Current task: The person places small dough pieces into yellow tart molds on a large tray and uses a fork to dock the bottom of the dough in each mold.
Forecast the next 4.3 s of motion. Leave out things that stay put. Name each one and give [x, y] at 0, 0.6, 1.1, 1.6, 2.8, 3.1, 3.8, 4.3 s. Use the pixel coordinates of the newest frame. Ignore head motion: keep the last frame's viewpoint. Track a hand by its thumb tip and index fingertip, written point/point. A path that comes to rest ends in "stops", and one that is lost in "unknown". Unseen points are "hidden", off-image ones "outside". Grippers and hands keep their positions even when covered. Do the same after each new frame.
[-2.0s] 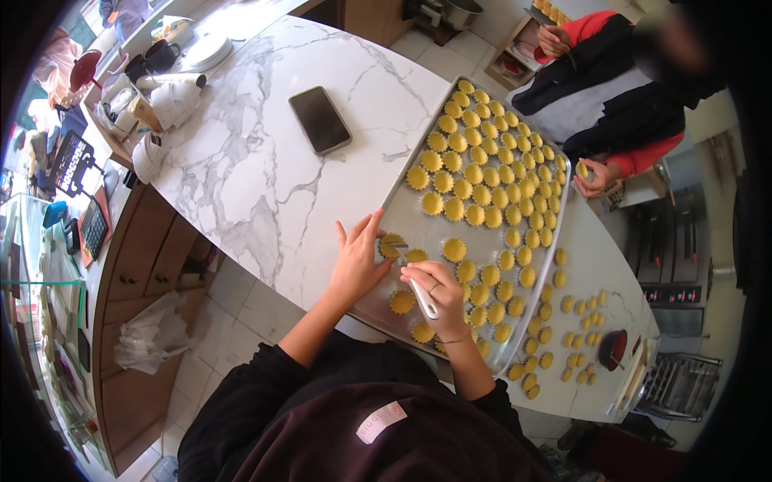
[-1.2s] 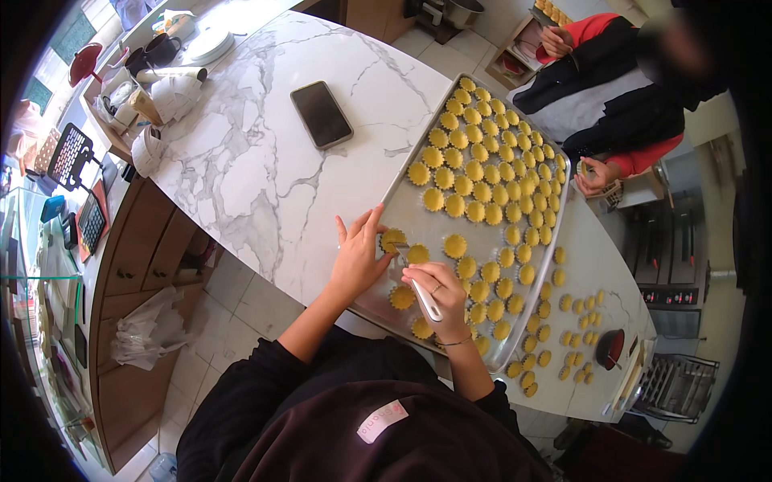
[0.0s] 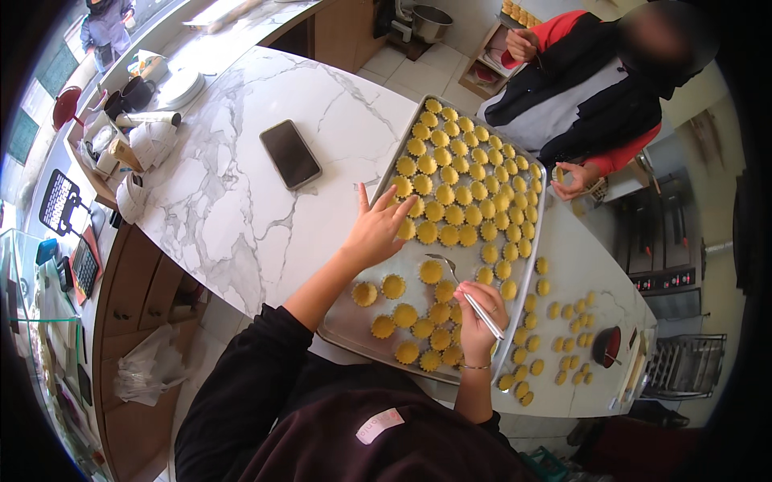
metal fork: [467, 295] [464, 290] [419, 280] [412, 281] [413, 289] [433, 285] [510, 319] [526, 339]
fluted tart mold with yellow dough: [405, 229] [400, 239] [395, 251] [395, 251] [396, 251] [397, 252] [362, 301] [362, 303]
left hand: [402, 238]/[413, 195] [400, 252]/[409, 204] [392, 269]/[394, 220] [391, 266]/[392, 219] [394, 265]/[391, 217] [394, 266]/[392, 218] [363, 307]/[364, 269] [415, 244]/[432, 208]
right hand: [456, 292]/[464, 285] [452, 286]/[460, 279] [408, 280]/[409, 267] [406, 279]/[404, 268] [406, 289]/[405, 274] [419, 286]/[422, 273] [500, 314]/[509, 309] [519, 331]/[527, 326]

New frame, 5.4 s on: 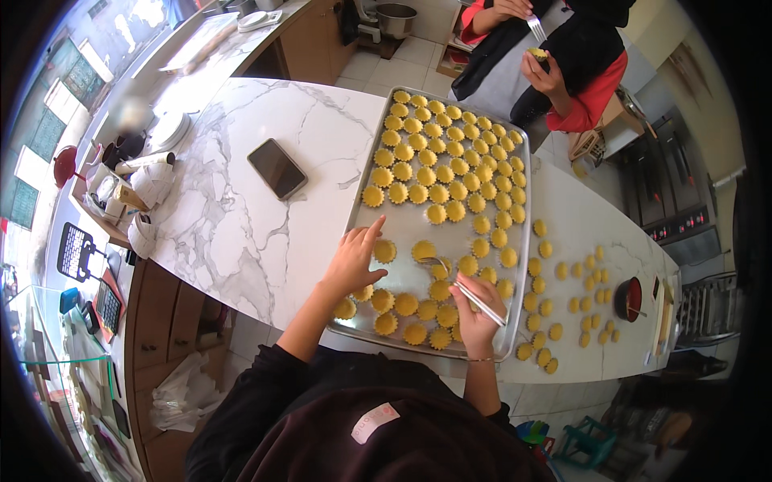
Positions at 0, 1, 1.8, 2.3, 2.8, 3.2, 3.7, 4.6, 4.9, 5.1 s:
metal fork: [463, 289] [402, 277] [404, 279] [408, 282] [421, 279] [465, 280] [473, 282] [397, 280] [393, 277] [393, 275]
fluted tart mold with yellow dough: [384, 251] [385, 252] [386, 253] [386, 253] [387, 253] [388, 279] stops
fluted tart mold with yellow dough: [373, 196] [373, 196] [373, 196] [373, 196] [373, 196] [373, 196] [376, 198] [378, 249] stops
right hand: [453, 288]/[460, 278] [394, 279]/[393, 266] [395, 282]/[395, 270] [398, 284]/[398, 272] [408, 280]/[409, 270] [454, 278]/[461, 271] [462, 280]/[468, 271] [389, 279]/[386, 264] stops

